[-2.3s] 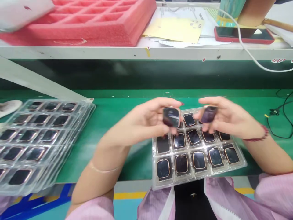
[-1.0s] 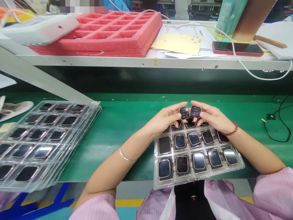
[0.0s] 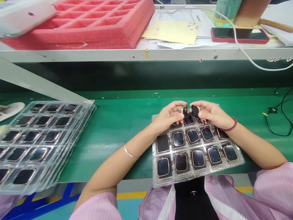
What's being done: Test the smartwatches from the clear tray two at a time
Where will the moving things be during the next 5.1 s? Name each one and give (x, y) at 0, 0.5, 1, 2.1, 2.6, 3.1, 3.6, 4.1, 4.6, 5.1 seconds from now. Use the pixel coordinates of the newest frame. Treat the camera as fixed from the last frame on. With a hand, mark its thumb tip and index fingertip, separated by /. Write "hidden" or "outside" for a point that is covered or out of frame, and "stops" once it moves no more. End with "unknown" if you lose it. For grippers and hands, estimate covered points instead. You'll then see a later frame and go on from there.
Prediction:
square smartwatch with rose-gold rim: (185, 112) (184, 111) (181, 113) (163, 145) stops
square smartwatch with rose-gold rim: (195, 111) (194, 110) (196, 113) hidden hidden hidden hidden hidden (159, 122) (159, 122)
square smartwatch with rose-gold rim: (178, 139) (178, 139) (178, 139) (179, 127) (179, 120) (181, 114) (179, 120) (180, 121) stops
square smartwatch with rose-gold rim: (193, 136) (193, 136) (193, 136) (197, 138) (194, 117) (195, 114) (201, 119) stops
left hand: (187, 115)/(186, 105) (186, 113)/(185, 105) (185, 117)/(184, 108) (183, 126)/(182, 123) (180, 121)/(183, 107) (182, 118)/(184, 107) (185, 117)/(183, 115) (186, 122)/(184, 114) (187, 123)/(187, 119) (186, 123)/(186, 118)
right hand: (196, 114)/(190, 106) (194, 114)/(189, 105) (194, 116)/(190, 109) (195, 138)/(197, 136) (197, 118)/(189, 108) (196, 117)/(190, 108) (196, 116)/(192, 115) (194, 122)/(190, 117) stops

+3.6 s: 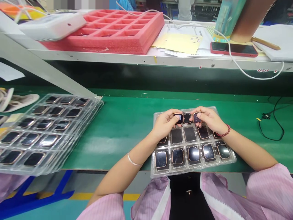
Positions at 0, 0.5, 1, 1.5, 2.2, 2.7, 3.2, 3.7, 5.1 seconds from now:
left hand: (183, 116)/(182, 114) (184, 120)/(183, 114) (185, 121)/(185, 117) (185, 121)/(184, 117) (180, 120)/(183, 115) (183, 121)/(183, 114) (180, 117)/(183, 114) (181, 120)/(184, 115) (182, 122)/(182, 114)
right hand: (193, 115)/(190, 114) (192, 120)/(188, 116) (190, 121)/(188, 118) (190, 121)/(188, 118) (192, 122)/(188, 118) (193, 123)/(186, 118) (193, 117)/(188, 118) (192, 121)/(187, 118) (193, 123)/(185, 116)

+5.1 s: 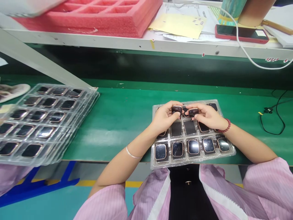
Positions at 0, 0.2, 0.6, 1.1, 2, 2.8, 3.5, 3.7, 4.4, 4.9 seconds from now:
square smartwatch with rose-gold rim: (177, 111) (176, 110) (177, 110) (177, 110) (177, 110) (178, 109) (179, 109) (179, 110) (184, 112) (183, 112)
left hand: (182, 114)/(182, 106) (182, 115)/(182, 106) (182, 116)/(182, 105) (182, 116)/(182, 105) (179, 117)/(182, 105) (176, 119)/(183, 103) (179, 117)/(184, 103) (182, 115)/(184, 104) (185, 117)/(185, 102) (185, 118)/(185, 104)
right hand: (193, 116)/(185, 108) (193, 116)/(185, 109) (193, 116)/(185, 110) (194, 118)/(185, 110) (194, 116)/(185, 110) (195, 117)/(186, 106) (193, 117)/(185, 109) (192, 116)/(185, 109) (191, 121)/(185, 109) (191, 121)/(186, 110)

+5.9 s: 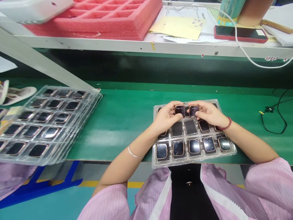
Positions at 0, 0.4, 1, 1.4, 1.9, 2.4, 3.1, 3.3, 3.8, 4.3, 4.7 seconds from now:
square smartwatch with rose-gold rim: (180, 111) (178, 117) (180, 122) (180, 126) (181, 131) stops
square smartwatch with rose-gold rim: (194, 111) (195, 113) (192, 122) (190, 127) stops
square smartwatch with rose-gold rim: (204, 125) (204, 125) (204, 126) (206, 118) (201, 106) (208, 110) (200, 111) stops
square smartwatch with rose-gold rim: hidden hidden (219, 123) (219, 113) (212, 105) (214, 108) (213, 111) (215, 113) (212, 113) stops
left hand: (182, 115)/(183, 106) (182, 115)/(183, 112) (200, 126)/(200, 122) (207, 118)/(208, 115) (201, 106)/(201, 99) (207, 110)/(205, 102) (199, 113)/(202, 107) (200, 110)/(202, 109) (199, 114)/(202, 108) stops
right hand: (193, 115)/(186, 106) (192, 116)/(189, 114) (215, 122)/(217, 121) (214, 113)/(216, 109) (213, 107)/(206, 101) (217, 111)/(207, 103) (210, 112)/(205, 108) (211, 111)/(206, 110) (208, 115)/(204, 110) stops

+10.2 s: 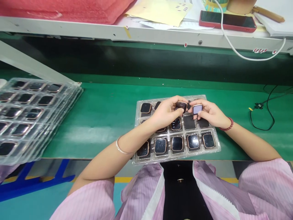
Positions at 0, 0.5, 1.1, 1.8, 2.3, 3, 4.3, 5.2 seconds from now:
square smartwatch with rose-gold rim: (181, 107) (184, 104) (183, 104) (182, 106) (182, 105) (186, 107) (184, 108) (189, 112)
square smartwatch with rose-gold rim: (197, 109) (199, 107) (199, 107) (199, 108) (198, 108) (195, 108) (194, 110) (201, 114)
left hand: (183, 112)/(188, 103) (182, 113)/(189, 102) (183, 112)/(189, 102) (185, 112)/(189, 103) (187, 110)/(190, 98) (188, 113)/(190, 99) (187, 114)/(190, 104) (189, 114)/(192, 113)
right hand: (196, 114)/(190, 105) (195, 115)/(190, 104) (194, 114)/(190, 103) (195, 113)/(190, 104) (196, 113)/(189, 102) (196, 111)/(189, 100) (193, 117)/(188, 106) (199, 114)/(198, 116)

